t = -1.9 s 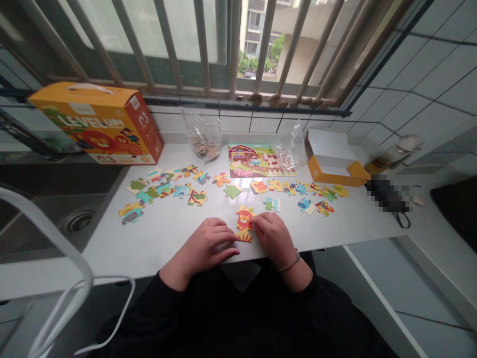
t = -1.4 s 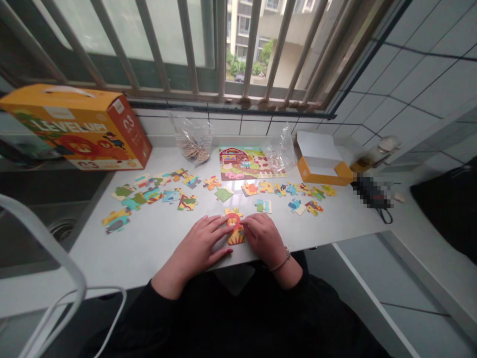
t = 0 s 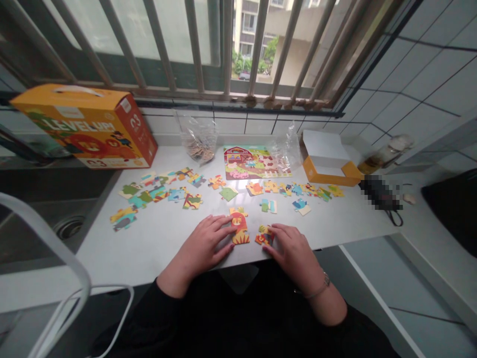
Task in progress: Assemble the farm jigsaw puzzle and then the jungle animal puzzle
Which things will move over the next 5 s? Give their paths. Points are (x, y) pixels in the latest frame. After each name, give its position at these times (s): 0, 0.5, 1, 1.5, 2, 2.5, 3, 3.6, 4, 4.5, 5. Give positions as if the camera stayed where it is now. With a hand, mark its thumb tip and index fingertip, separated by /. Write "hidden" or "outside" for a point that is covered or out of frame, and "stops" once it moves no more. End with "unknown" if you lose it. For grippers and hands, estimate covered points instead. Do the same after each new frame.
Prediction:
red lion puzzle section: (239, 226) (239, 226) (239, 226) (239, 226) (239, 226) (239, 226) (239, 226) (239, 226) (237, 219) (234, 226) (223, 232)
lion cub face puzzle piece: (264, 236) (252, 217) (247, 213) (251, 213) (252, 214) (252, 213) (252, 213) (252, 213) (252, 213) (250, 219) (240, 225)
orange lion body corner piece: (255, 188) (255, 188) (255, 188) (255, 188) (255, 188) (251, 190) (252, 231) (254, 230) (255, 229) (251, 237) (240, 242)
left hand: (230, 245)/(238, 231) (231, 245)/(239, 231) (230, 244)/(239, 232) (231, 244)/(238, 232) (230, 244)/(238, 231) (230, 245)/(237, 233) (229, 244)/(237, 232) (229, 243)/(238, 232) (249, 246)/(254, 229) (246, 250)/(253, 236) (239, 260)/(245, 245)
right hand: (267, 245)/(267, 231) (260, 224)/(252, 214) (258, 223)/(247, 220) (265, 223)/(255, 219) (263, 217)/(256, 214) (249, 194)/(255, 188) (261, 240)/(252, 229) (266, 242)/(256, 236) (266, 242)/(255, 236) (260, 249)/(252, 245) (247, 252)/(243, 251)

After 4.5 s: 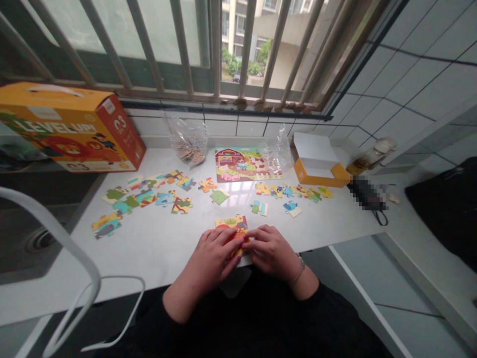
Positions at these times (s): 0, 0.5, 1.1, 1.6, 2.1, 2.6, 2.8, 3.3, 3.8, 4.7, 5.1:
red lion puzzle section: (224, 231) (213, 237) (214, 239) (214, 250) (213, 249) (213, 249) (213, 249) (213, 249) (213, 249) hidden hidden
lion cub face puzzle piece: (240, 223) (230, 229) stops
orange lion body corner piece: (241, 242) (230, 247) (230, 249) (231, 255) stops
tree branch puzzle piece: (181, 205) (181, 205) (181, 205) (181, 205) (181, 205) (190, 207) (194, 207) (192, 208) (202, 210) (228, 212) (226, 213)
left hand: (236, 255)/(244, 241) (229, 266)/(235, 250) (230, 271)/(235, 250) (211, 243)/(209, 230) (188, 214)/(174, 208) (191, 212)/(186, 199) (192, 213)/(196, 201) (195, 214)/(184, 209) (206, 215)/(196, 203) (232, 246)/(233, 245) (233, 245)/(232, 241)
right hand: (251, 253)/(242, 250) (237, 257)/(233, 256) (232, 270)/(232, 257) (232, 273)/(233, 259) (233, 271)/(234, 255) (235, 267)/(235, 257) (235, 266)/(235, 257) (236, 265)/(234, 257) (242, 250)/(237, 245) (230, 211)/(235, 206) (232, 214)/(234, 208)

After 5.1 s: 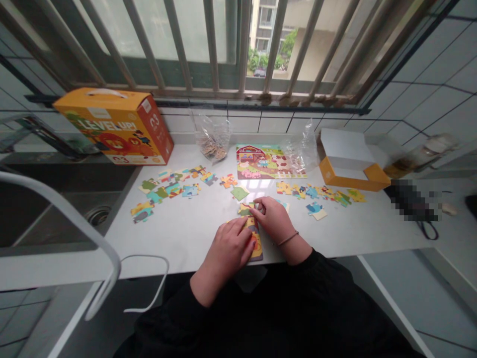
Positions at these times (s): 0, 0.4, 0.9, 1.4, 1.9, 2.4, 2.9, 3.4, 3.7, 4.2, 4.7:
green treetop corner piece: (239, 193) (239, 193) (239, 193) (239, 193) (239, 193) (246, 196) (245, 198) (245, 198) (246, 197) (251, 197) (251, 197)
left hand: (252, 241)/(252, 236) (252, 241)/(252, 236) (251, 242)/(251, 234) (250, 240)/(252, 234) (250, 240)/(251, 234) (250, 242)/(251, 235) (251, 242)/(251, 235) (250, 241)/(251, 236) (253, 247)/(252, 236) (249, 257)/(250, 241) (251, 260)/(251, 242)
right hand: (252, 210)/(254, 204) (253, 210)/(253, 208) (260, 207)/(256, 206) (265, 224)/(263, 223) (241, 200)/(245, 192) (251, 202)/(247, 189) (251, 203)/(246, 206) (249, 208)/(242, 207) (251, 214)/(242, 206) (259, 212)/(247, 204) (273, 233)/(262, 225)

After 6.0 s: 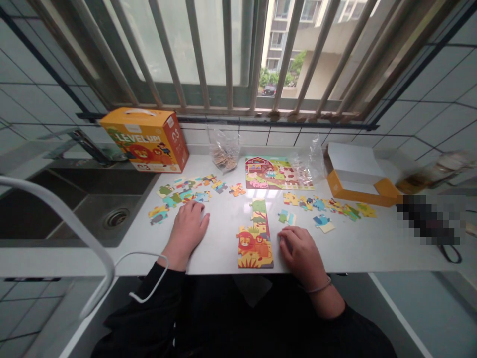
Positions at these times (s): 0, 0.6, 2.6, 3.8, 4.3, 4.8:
light blue elephant puzzle piece: (202, 197) (202, 197) (202, 197) (205, 197) (213, 213) (212, 215)
left hand: (207, 215)/(204, 208) (211, 216)/(207, 205) (320, 340)/(313, 338) (202, 206)/(205, 190) (209, 203)/(212, 201) (215, 217)/(204, 219)
right hand: (282, 240)/(278, 237) (286, 236)/(281, 233) (329, 223)/(333, 207) (328, 223)/(329, 212) stops

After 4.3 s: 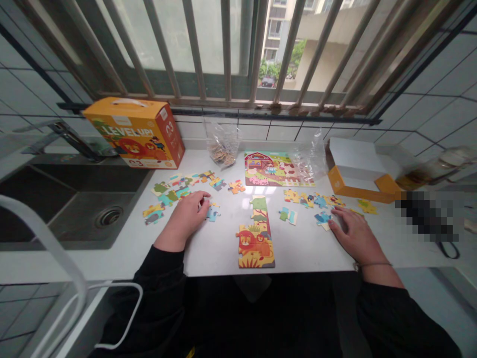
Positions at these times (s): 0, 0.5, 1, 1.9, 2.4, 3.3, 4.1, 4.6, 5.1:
light blue elephant puzzle piece: (212, 213) (211, 215) (211, 216) (220, 217) (220, 217) (220, 217) (220, 217) (224, 219) (226, 221)
blue and cream edge piece: (323, 220) (323, 220) (323, 220) (323, 220) (323, 220) (313, 220) (278, 217) (216, 224) (207, 216)
pale teal and cream piece: (175, 180) (175, 180) (175, 180) (173, 178) (177, 178) (192, 179) stops
left hand: (207, 202)/(210, 199) (213, 216)/(202, 218) (206, 225)/(212, 220) (178, 183)/(175, 176) (180, 185)/(175, 176) (205, 230)/(208, 218) (207, 228)/(208, 218) (213, 236)/(213, 217) (207, 224)/(206, 215)
right hand: (331, 221)/(330, 212) (331, 221)/(330, 213) (331, 222)/(331, 214) (331, 222)/(331, 214) (332, 221)/(330, 213) (326, 226)/(315, 217) (279, 226)/(279, 204) (222, 234)/(213, 207) (233, 232)/(227, 214)

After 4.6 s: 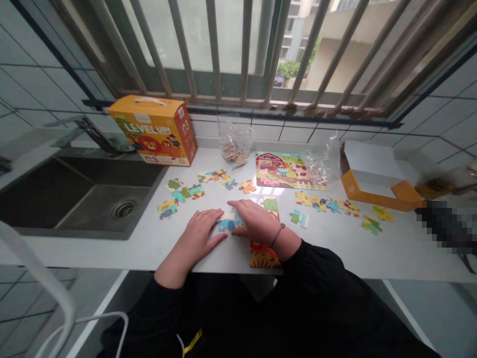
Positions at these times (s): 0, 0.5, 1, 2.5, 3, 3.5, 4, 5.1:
blue and cream edge piece: (227, 222) (219, 214) (225, 207) (223, 202) stops
blue and yellow elephant piece: (332, 206) (332, 206) (332, 206) (271, 214) (242, 215) (231, 209) (215, 218) (220, 223)
left hand: (225, 233)/(225, 215) (219, 221)/(217, 212) (225, 213)/(223, 208) (237, 230)/(236, 213) (236, 230)/(234, 215) (227, 210)/(225, 203) (210, 215)/(211, 213) (223, 232)/(226, 226)
right hand: (233, 231)/(226, 204) (244, 230)/(239, 212) (240, 234)/(240, 215) (275, 212)/(274, 209) (248, 213)/(247, 212) (237, 215)/(243, 215) (241, 229)/(236, 217) (241, 233)/(233, 225)

